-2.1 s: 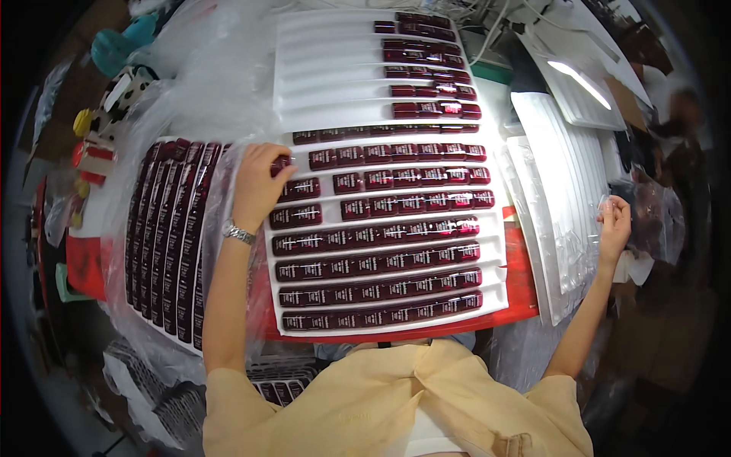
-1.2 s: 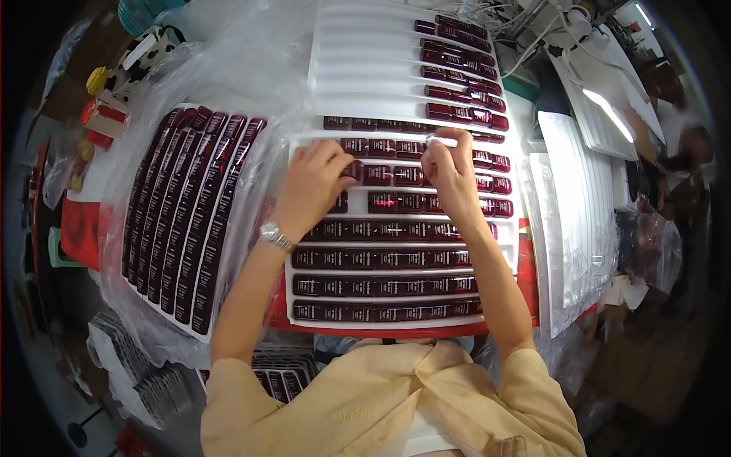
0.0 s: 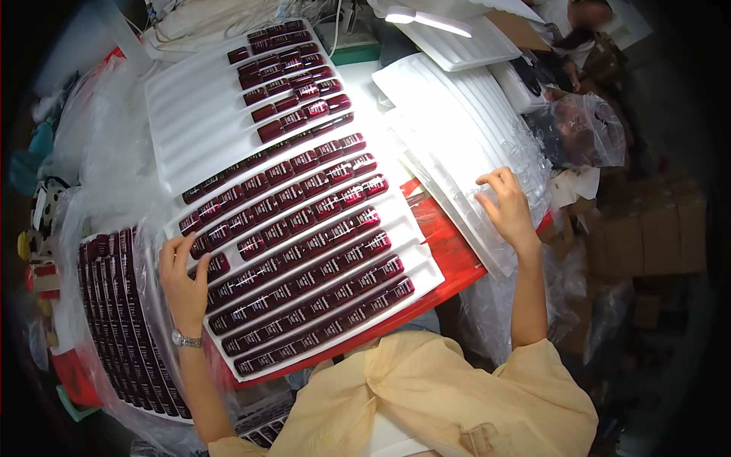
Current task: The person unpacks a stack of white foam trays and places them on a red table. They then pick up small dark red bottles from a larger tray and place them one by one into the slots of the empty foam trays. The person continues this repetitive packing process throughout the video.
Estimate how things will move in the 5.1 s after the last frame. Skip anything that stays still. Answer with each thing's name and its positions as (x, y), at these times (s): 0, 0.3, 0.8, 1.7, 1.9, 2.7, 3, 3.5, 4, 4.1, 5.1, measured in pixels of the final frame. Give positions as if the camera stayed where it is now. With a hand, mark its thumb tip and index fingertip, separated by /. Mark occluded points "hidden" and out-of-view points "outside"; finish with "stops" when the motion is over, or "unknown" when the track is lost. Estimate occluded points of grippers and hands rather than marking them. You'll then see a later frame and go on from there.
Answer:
dark red bottle: (217, 265) (218, 263) (315, 304) (230, 257) stops
dark red bottle: (192, 280) (192, 280) (192, 280) (198, 277) (218, 286) (207, 268) stops
dark red bottle: (369, 216) (369, 216) (369, 216) (369, 216) (369, 216) (369, 216) (369, 216) (375, 220) (378, 215) (385, 209) (392, 208)
left hand: (206, 258)/(195, 237) (225, 271)/(217, 251) (317, 311)/(315, 277) (208, 279)/(196, 257) (231, 290)/(215, 271) (211, 275)/(196, 255) (327, 246)/(318, 226) (378, 233)/(373, 212) (380, 226)/(372, 210) (384, 220)/(375, 201) (384, 254)/(377, 232)
right hand: (480, 199)/(483, 183) (492, 192)/(493, 181) (326, 282)/(308, 278) (442, 211)/(433, 203) (381, 221)/(368, 213) (474, 175)/(483, 154) (473, 192)/(477, 184) (476, 192)/(471, 183) (470, 201)/(475, 182) (493, 199)/(500, 187) (477, 198)/(482, 186)

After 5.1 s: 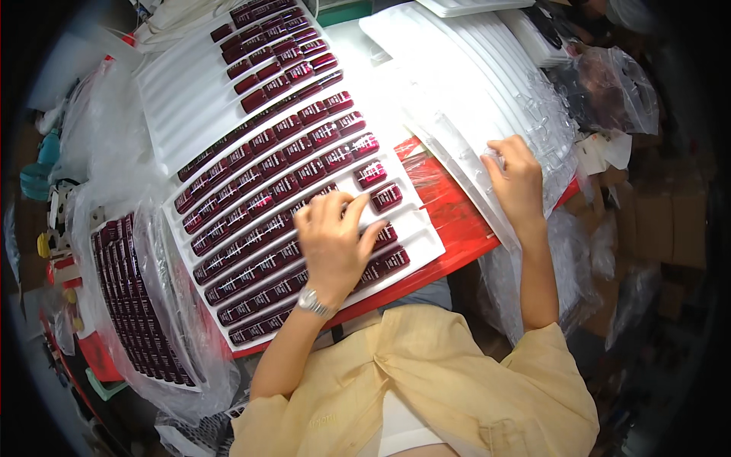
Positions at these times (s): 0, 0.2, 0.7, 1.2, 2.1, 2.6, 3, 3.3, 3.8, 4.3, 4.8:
dark red bottle: hidden (344, 223) (359, 238) (360, 211) stops
dark red bottle: (327, 194) (327, 194) (327, 194) (328, 196) (348, 184) stops
dark red bottle: hidden hidden hidden hidden hidden (300, 211) (325, 240) (335, 249) (323, 199) stops
dark red bottle: hidden hidden hidden hidden hidden (319, 237) (319, 237) (319, 237) (319, 237) (308, 225) (319, 248)
left hand: (376, 223)/(366, 199) (346, 237)/(339, 215) (368, 251)/(362, 227) (335, 208)/(321, 182) (348, 204)/(332, 177) (301, 227)/(290, 210) (344, 260)/(331, 236) (352, 256)/(343, 234) (323, 217)/(311, 198) (311, 241)/(295, 222) (329, 263)/(312, 244)
right hand: (485, 158)/(490, 144) (432, 189)/(429, 167) (396, 241)/(390, 219) (524, 142)/(533, 135) (519, 199)/(523, 189) (528, 196)/(525, 183) (365, 213)/(347, 197) (335, 227)/(329, 192) (538, 180)/(544, 162) (365, 153)/(357, 150) (347, 227)/(344, 183)

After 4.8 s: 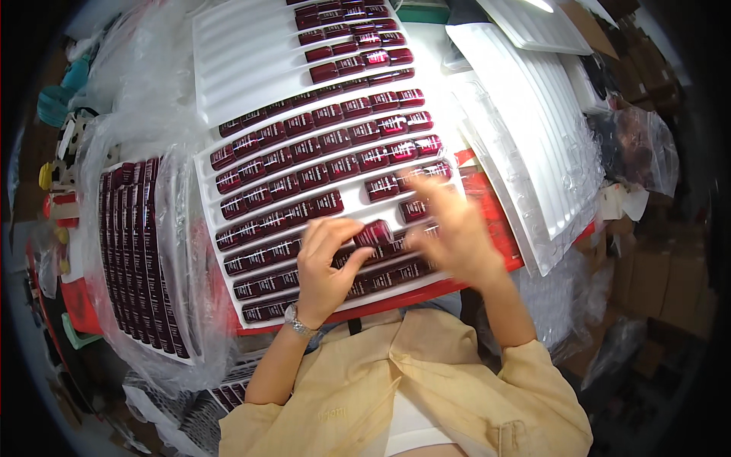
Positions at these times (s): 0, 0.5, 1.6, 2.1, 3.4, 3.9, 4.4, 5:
dark red bottle: (372, 234) (392, 215) stops
dark red bottle: hidden (348, 233) (363, 216) (362, 224) stops
dark red bottle: (328, 203) (328, 203) hidden (352, 197) (359, 193) stops
dark red bottle: hidden hidden hidden hidden (305, 210) (326, 235) (327, 202) (327, 202)
dark red bottle: hidden hidden hidden hidden (310, 240) (312, 238) (314, 237) (323, 254)
left hand: (373, 252)/(362, 229) (344, 252)/(339, 227) (362, 235)/(353, 204) (349, 212)/(341, 188) (307, 226)/(290, 204) (333, 248)/(320, 224) (317, 246)/(308, 223) (343, 279)/(334, 252)
right hand: (407, 219)/(416, 176) (419, 198)/(419, 172) (499, 201)/(493, 174) (570, 172)/(584, 161) (375, 122)/(381, 112) (323, 211)/(334, 187) (391, 189)/(382, 171) (366, 204)/(354, 198)

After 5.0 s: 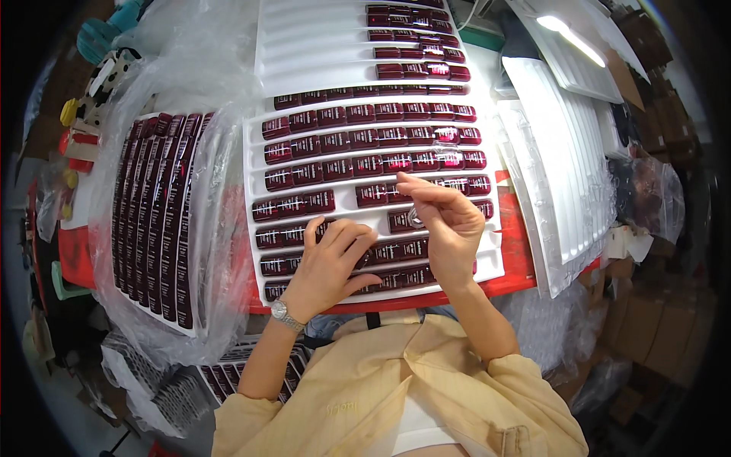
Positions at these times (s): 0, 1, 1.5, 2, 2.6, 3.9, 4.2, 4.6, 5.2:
dark red bottle: (360, 243) (373, 225) stops
dark red bottle: (321, 201) (340, 211) (350, 217) (342, 196) stops
dark red bottle: hidden hidden hidden (326, 228) (324, 226) (342, 228) stops
dark red bottle: hidden hidden hidden hidden hidden (312, 236) (332, 253) (307, 232) (310, 232)
dark red bottle: (292, 206) (292, 206) (292, 206) (292, 206) (292, 206) (292, 206) (292, 206) (292, 206) (337, 228)
left hand: (375, 271)/(372, 242) (362, 238)/(355, 208) (342, 237)/(337, 206) (327, 214)/(329, 188) (329, 239)/(324, 215) (308, 254)/(302, 228) (327, 267)/(320, 242) (301, 241)/(301, 220) (327, 243)/(318, 215)
right hand: (419, 200)/(412, 191) (449, 156)/(453, 141) (371, 215)/(376, 181) (588, 202)/(601, 194) (511, 161)/(507, 133) (379, 193)/(381, 185) (361, 253)/(379, 223) (590, 236)/(597, 231) (389, 217)/(387, 216)

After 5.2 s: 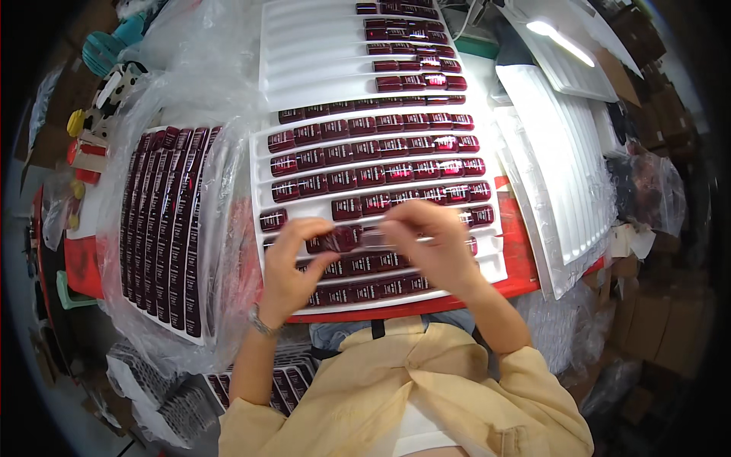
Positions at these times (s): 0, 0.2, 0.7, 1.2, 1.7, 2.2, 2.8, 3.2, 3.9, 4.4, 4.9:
dark red bottle: (342, 239) (331, 239) (315, 214) (315, 214) (315, 214) (315, 214) (315, 214) hidden hidden hidden hidden
dark red bottle: (273, 221) (273, 221) (272, 220) (389, 264) (289, 218) (287, 219) (287, 219) hidden hidden hidden hidden
dark red bottle: (279, 246) (279, 246) (279, 246) (279, 246) (294, 249) (313, 252) (278, 247) (284, 248) stops
dark red bottle: hidden hidden (463, 247) (463, 247) (463, 247) (463, 247) (463, 247) (463, 247) (469, 247) (470, 242) (484, 242)
empty white foam tray: (557, 158) (557, 158) (557, 158) (557, 158) (557, 158) (557, 158) (557, 158) (557, 158) (563, 171) stops
left hand: (332, 253)/(323, 226) (330, 254)/(321, 228) (275, 233)/(272, 209) (395, 280)/(392, 248) (297, 230)/(290, 208) (322, 269)/(310, 243) (281, 255)/(274, 237) (287, 258)/(277, 233) (467, 262)/(468, 240) (464, 253)/(467, 234) (436, 260)/(436, 240)
right hand: (391, 225)/(389, 224) (370, 233)/(387, 201) (585, 185)/(591, 172) (404, 281)/(403, 235) (582, 190)/(592, 184) (500, 192)/(490, 194) (596, 158)/(605, 153) (587, 159)/(597, 150) (596, 177)/(597, 172) (524, 266)/(530, 243) (592, 171)/(594, 172)

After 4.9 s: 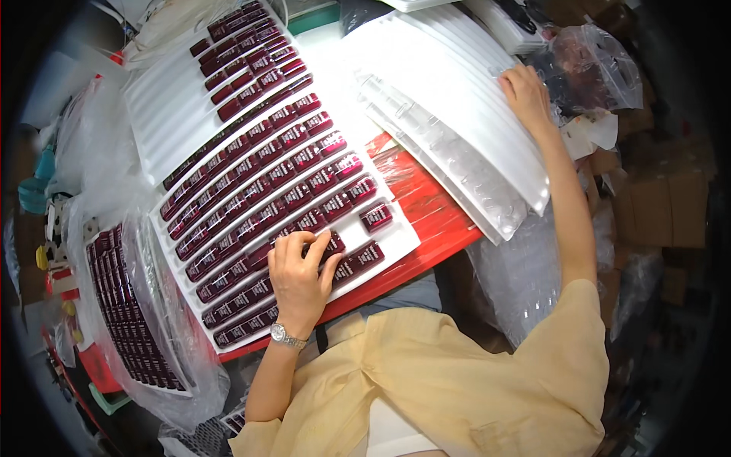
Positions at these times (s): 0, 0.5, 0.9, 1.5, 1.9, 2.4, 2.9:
dark red bottle: (330, 243) (324, 227) (337, 235) (323, 262) (354, 231) stops
dark red bottle: hidden hidden hidden hidden (331, 246) (289, 302) (328, 245)
left hand: (338, 254)/(327, 235) (328, 244)/(313, 219) (339, 248)/(326, 227) (335, 271)/(317, 250) (338, 261)/(322, 238) (315, 293)/(296, 275) (315, 270)/(314, 249)
right hand: (503, 77)/(506, 77) (331, 181)/(331, 181) (325, 157)/(333, 156) (312, 250)/(298, 214) (413, 166)/(395, 162) (275, 284)/(275, 240) (497, 75)/(495, 64)

